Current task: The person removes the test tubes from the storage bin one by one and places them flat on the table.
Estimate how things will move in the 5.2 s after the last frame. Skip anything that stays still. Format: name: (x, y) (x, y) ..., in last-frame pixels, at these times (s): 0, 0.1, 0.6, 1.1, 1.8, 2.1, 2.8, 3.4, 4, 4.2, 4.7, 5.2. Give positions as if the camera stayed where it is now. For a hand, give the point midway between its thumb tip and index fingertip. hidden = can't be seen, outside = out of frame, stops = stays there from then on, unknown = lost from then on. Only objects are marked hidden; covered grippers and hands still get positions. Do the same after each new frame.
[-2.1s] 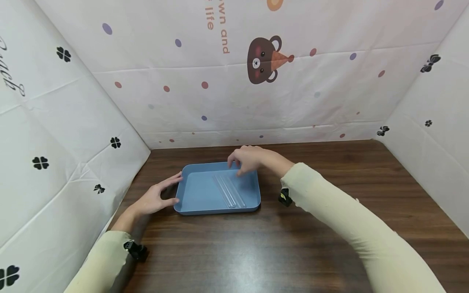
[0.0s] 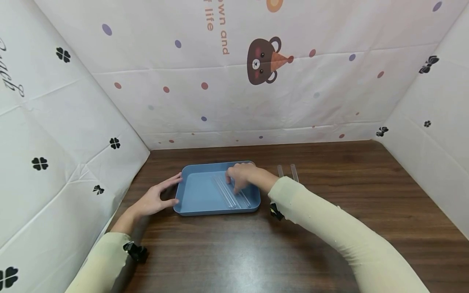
clear glass test tube: (237, 190) (237, 190) (238, 190) (240, 188) (242, 181) (245, 182) (251, 180) (264, 180) (279, 181) (284, 181) (297, 180) (309, 181)
right hand: (232, 190) (232, 190) (232, 190) (233, 188) (233, 178) (235, 179) (241, 176) (254, 174) (272, 175) (277, 174) (292, 174) (304, 174)

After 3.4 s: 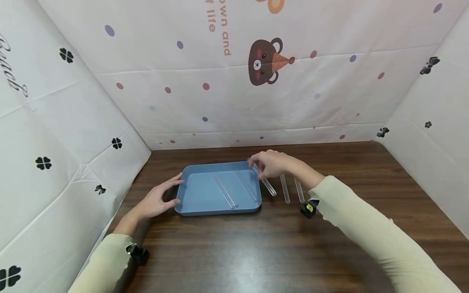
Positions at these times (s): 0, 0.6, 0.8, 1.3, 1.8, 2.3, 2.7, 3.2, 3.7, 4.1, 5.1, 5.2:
clear glass test tube: (265, 180) (279, 181) (284, 181) (298, 181) (309, 181) (315, 182) (314, 184) stops
right hand: (255, 174) (273, 176) (278, 174) (293, 174) (305, 174) (311, 175) (310, 178) stops

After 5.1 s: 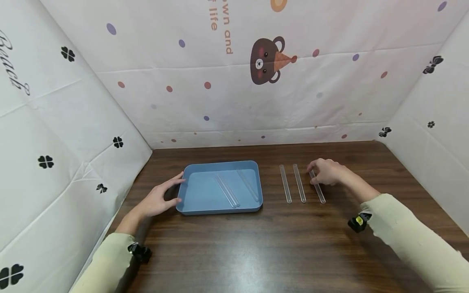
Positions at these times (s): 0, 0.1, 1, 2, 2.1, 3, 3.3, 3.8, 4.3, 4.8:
right hand: (312, 179) (311, 179) (312, 179) (308, 165) (306, 164) (280, 162) (270, 163) (255, 165) (247, 173) (243, 181)

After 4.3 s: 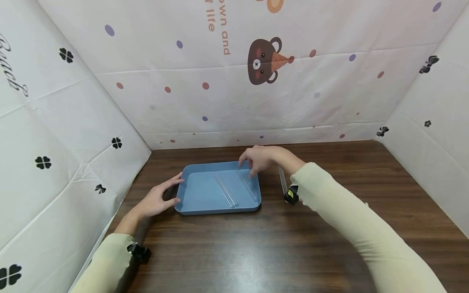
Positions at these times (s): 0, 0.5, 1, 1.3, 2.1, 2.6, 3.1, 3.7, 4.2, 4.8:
frosted plastic test tube: (246, 186) (246, 186) (246, 186) (248, 186) (248, 187) (247, 187) (247, 185) (249, 180) (253, 178) (266, 179)
right hand: (246, 173) (242, 180) (241, 184) (242, 186) (242, 186) (241, 186) (240, 183) (241, 178) (246, 177) (259, 175)

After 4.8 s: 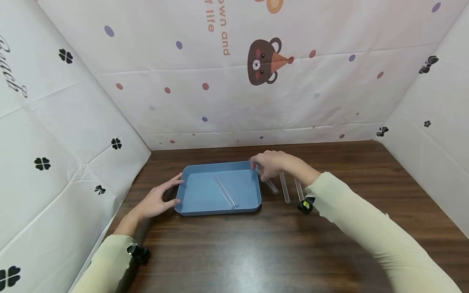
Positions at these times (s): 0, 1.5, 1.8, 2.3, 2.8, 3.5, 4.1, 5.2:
frosted plastic test tube: (266, 179) (313, 175) (321, 177) (331, 178) (332, 183) (332, 185) (332, 185) (327, 182)
right hand: (259, 176) (307, 171) (317, 172) (328, 173) (329, 178) (329, 181) (328, 181) (318, 163)

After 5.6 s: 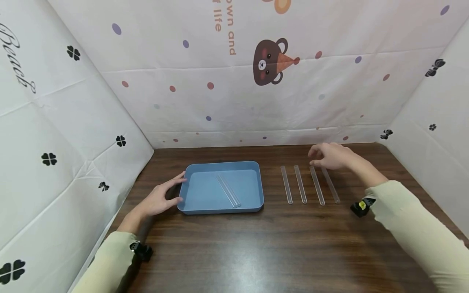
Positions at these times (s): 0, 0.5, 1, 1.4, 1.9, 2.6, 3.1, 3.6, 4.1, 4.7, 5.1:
right hand: (313, 162) (299, 161) (283, 162) (271, 162) (260, 164) (239, 169) (230, 176) (227, 184) (227, 189) stops

